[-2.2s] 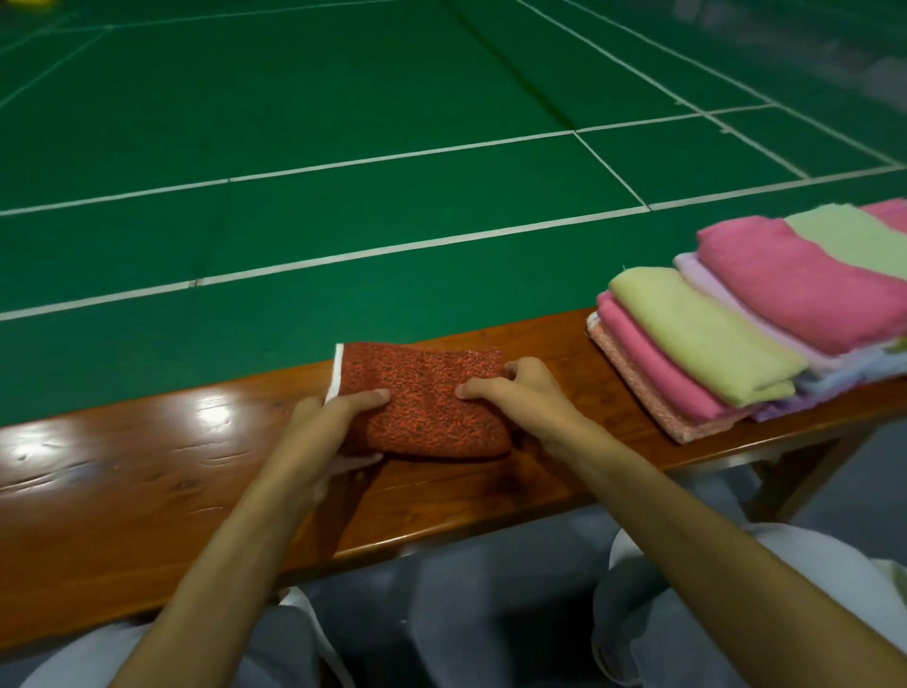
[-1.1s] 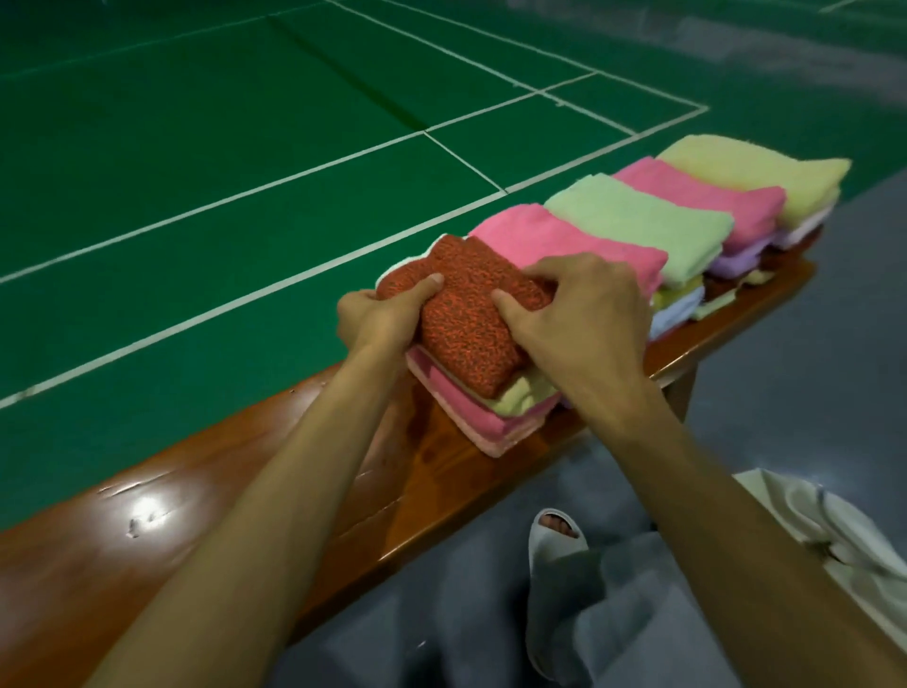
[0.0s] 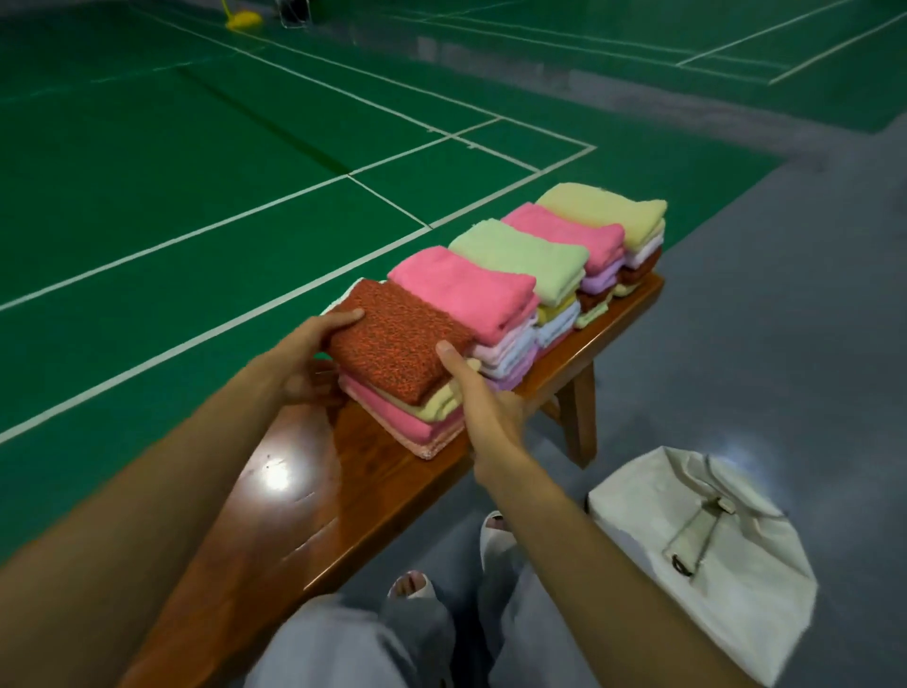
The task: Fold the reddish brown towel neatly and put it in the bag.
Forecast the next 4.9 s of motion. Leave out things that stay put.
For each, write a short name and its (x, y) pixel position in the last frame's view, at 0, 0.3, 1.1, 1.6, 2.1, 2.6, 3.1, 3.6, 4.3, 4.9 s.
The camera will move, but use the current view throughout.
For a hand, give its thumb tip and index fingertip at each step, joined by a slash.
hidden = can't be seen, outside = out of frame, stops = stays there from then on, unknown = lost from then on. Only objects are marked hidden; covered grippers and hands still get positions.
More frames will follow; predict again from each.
reddish brown towel with white edge: (398, 338) (407, 365) (773, 452) (738, 483) (732, 529) (757, 549) (747, 547) (686, 515) (706, 510) (707, 512)
yellow, pink and peach towel stack: (408, 409) (397, 426) (731, 511) (719, 530) (710, 535) (703, 539) (689, 536) hidden hidden hidden
white duffel bag: (709, 546) (709, 546) (709, 546) (709, 546) (709, 546) (704, 541) (713, 532) (727, 515) (721, 515) (710, 536)
left hand: (373, 311)/(359, 343) (390, 371)/(373, 371) (698, 462)/(692, 457) (714, 499)/(700, 495) (718, 572)/(685, 546) (689, 580)/(653, 565) (655, 517)/(649, 536) (669, 510)/(662, 532) (707, 523)/(680, 532) (687, 568)/(689, 499)
right hand: (437, 336)/(462, 371) (404, 366)/(465, 375) (764, 479)/(739, 459) (754, 503)/(739, 500) (718, 530)/(702, 537) (752, 555)/(732, 552) (736, 547)/(717, 554) (656, 506)/(656, 521) (659, 538)/(651, 539) (699, 564)/(760, 567)

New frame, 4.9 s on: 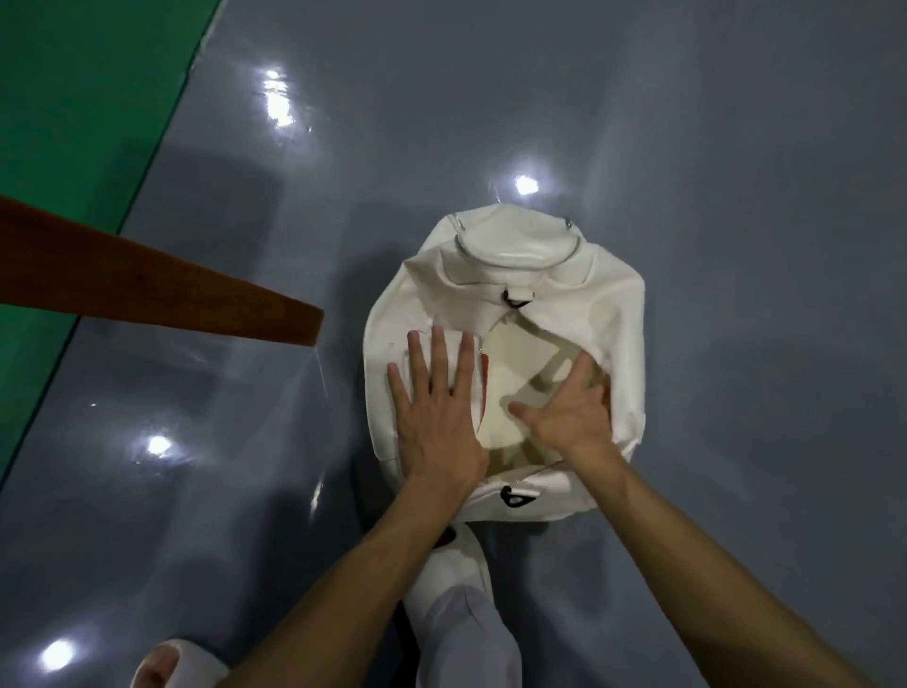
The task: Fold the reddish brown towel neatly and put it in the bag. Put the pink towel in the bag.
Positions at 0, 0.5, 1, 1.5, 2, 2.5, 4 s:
white duffel bag: (506, 362) (502, 359) (521, 377) stops
left hand: (494, 426)/(458, 334) (481, 423)/(456, 343) (488, 410)/(430, 303) unknown
right hand: (506, 403)/(574, 357) (499, 411)/(558, 369) (482, 380)/(523, 313) unknown

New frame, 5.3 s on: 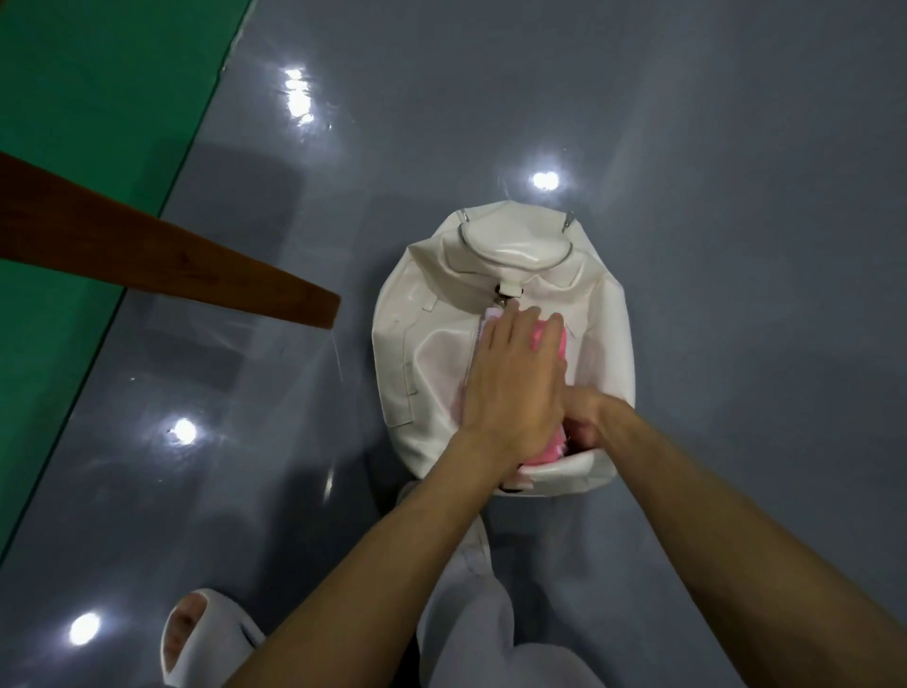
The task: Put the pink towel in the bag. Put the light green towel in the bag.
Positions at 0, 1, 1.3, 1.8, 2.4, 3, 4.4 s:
pink-topped stack of pale lilac towels: (539, 386) (534, 389) (541, 440) (529, 396) (524, 392) (507, 402) (507, 402)
white duffel bag: (505, 349) (500, 349) (489, 335) (507, 351) stops
left hand: (551, 365)/(547, 330) (567, 385)/(516, 318) (547, 393)/(498, 336) (554, 384)/(510, 322) (551, 390)/(502, 327) (469, 402)/(420, 326) unknown
right hand: (514, 404)/(517, 411) (454, 275)/(468, 282) (424, 297)/(421, 264) (466, 330)/(466, 323) (504, 271)/(530, 233) (491, 287)/(501, 285) unknown

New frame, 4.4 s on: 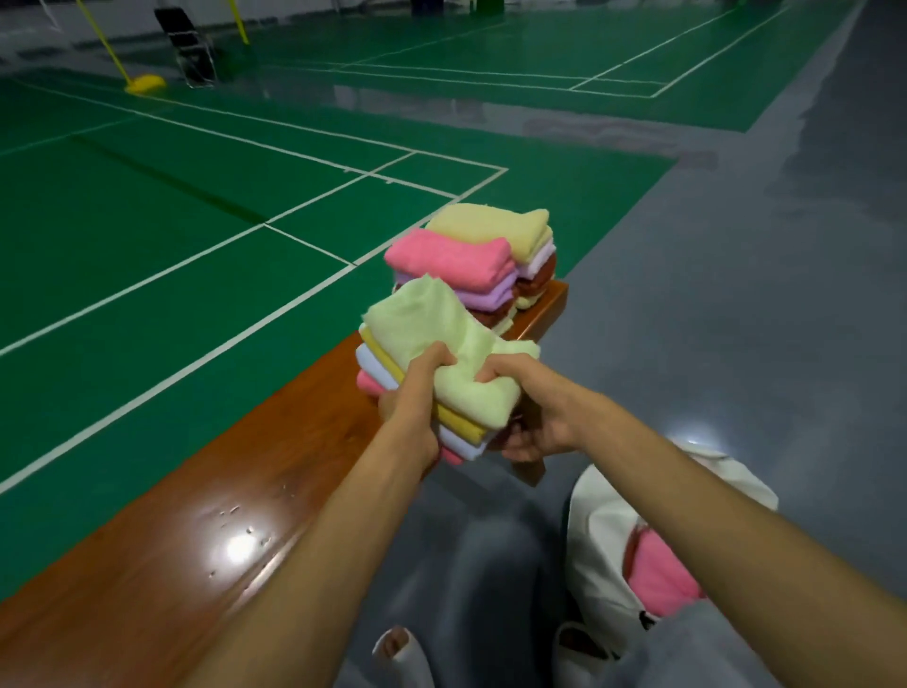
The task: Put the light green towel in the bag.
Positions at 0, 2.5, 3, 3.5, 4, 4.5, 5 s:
pink-topped stack of pale lilac towels: (662, 572) (688, 570) (687, 576) (688, 561) (691, 587) (686, 586) (682, 582)
light green-topped towel stack: (439, 362) hidden hidden (669, 507) (682, 497) (682, 498) (673, 501)
left hand: (453, 350)/(425, 362) (702, 573)/(686, 535) (714, 596)/(698, 551) (703, 575)/(687, 546) (710, 546)/(678, 488) (728, 560)/(688, 486) (715, 558)/(679, 484)

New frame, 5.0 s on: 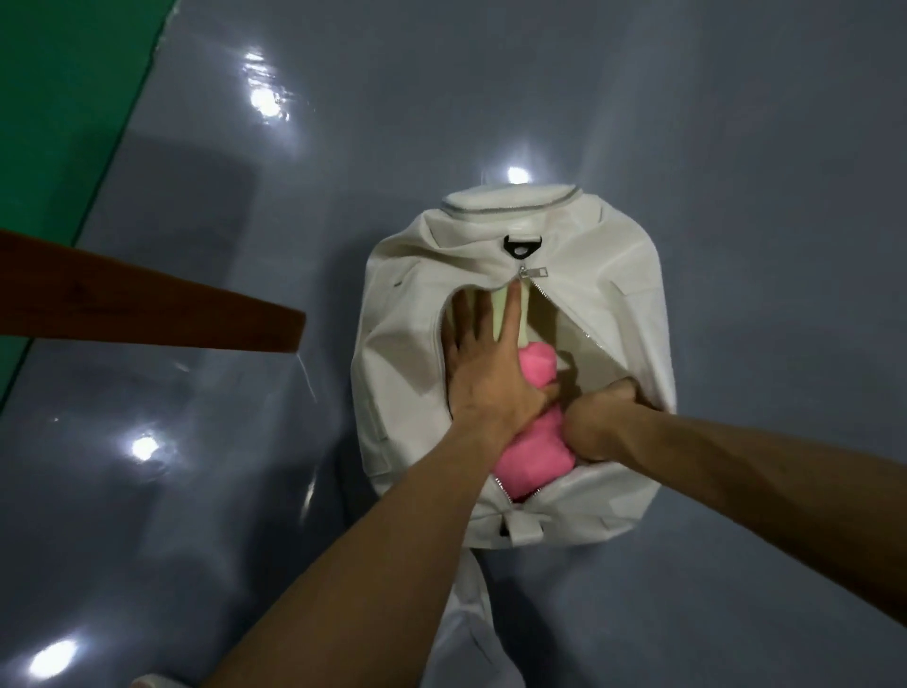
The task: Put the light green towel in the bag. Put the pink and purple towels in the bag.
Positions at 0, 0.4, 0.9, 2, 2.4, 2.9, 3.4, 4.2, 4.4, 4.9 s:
pink-topped stack of pale lilac towels: (534, 433) (532, 406) (504, 433) stops
pink, purple and rust towel stack: hidden hidden hidden hidden hidden (519, 308) (563, 369) (527, 375) (544, 373) (601, 333)
white duffel bag: (513, 366) (507, 378) (516, 451) (516, 451) (516, 451) (512, 388) (516, 369) (502, 365) (508, 365) (530, 365)
left hand: (574, 378)/(512, 281) (562, 436)/(546, 362) unknown
right hand: (567, 442)/(587, 410) (587, 388)/(585, 392) unknown

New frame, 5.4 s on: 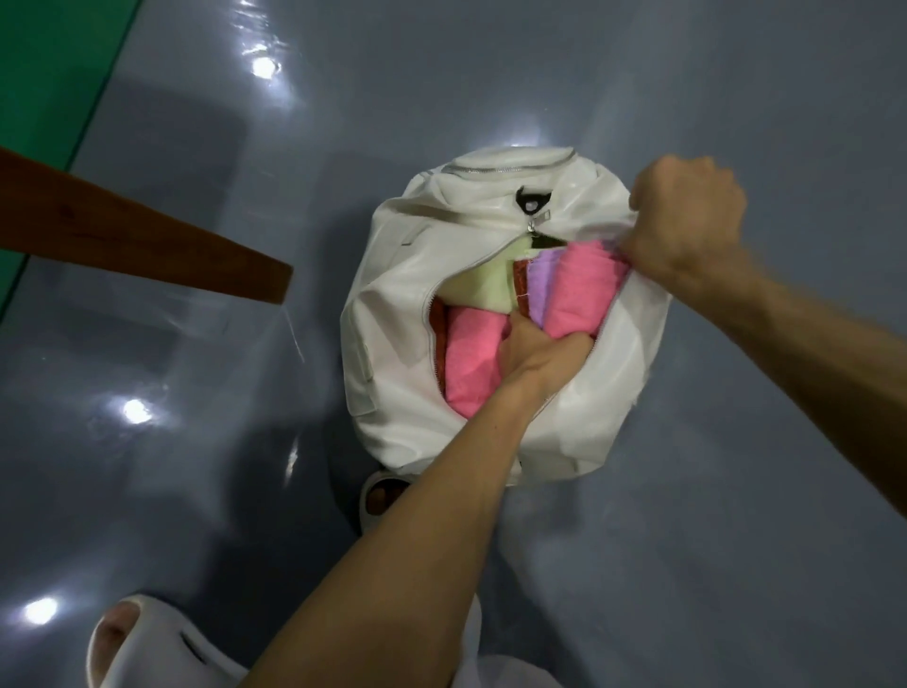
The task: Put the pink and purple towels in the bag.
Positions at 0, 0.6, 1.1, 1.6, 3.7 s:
pink, purple and rust towel stack: (571, 291) (579, 318) (555, 311) (560, 332) (563, 331)
white duffel bag: (505, 315) (495, 308) (485, 312) (490, 318) (494, 326)
left hand: (591, 324)/(541, 313) (583, 360)/(590, 370) (531, 380)/(536, 316) (529, 414)/(561, 368) (559, 422)/(584, 343)
right hand: (631, 242)/(645, 211) (607, 237)/(602, 218) (623, 238)/(624, 193) (531, 290)/(535, 303) (496, 210)/(512, 217)

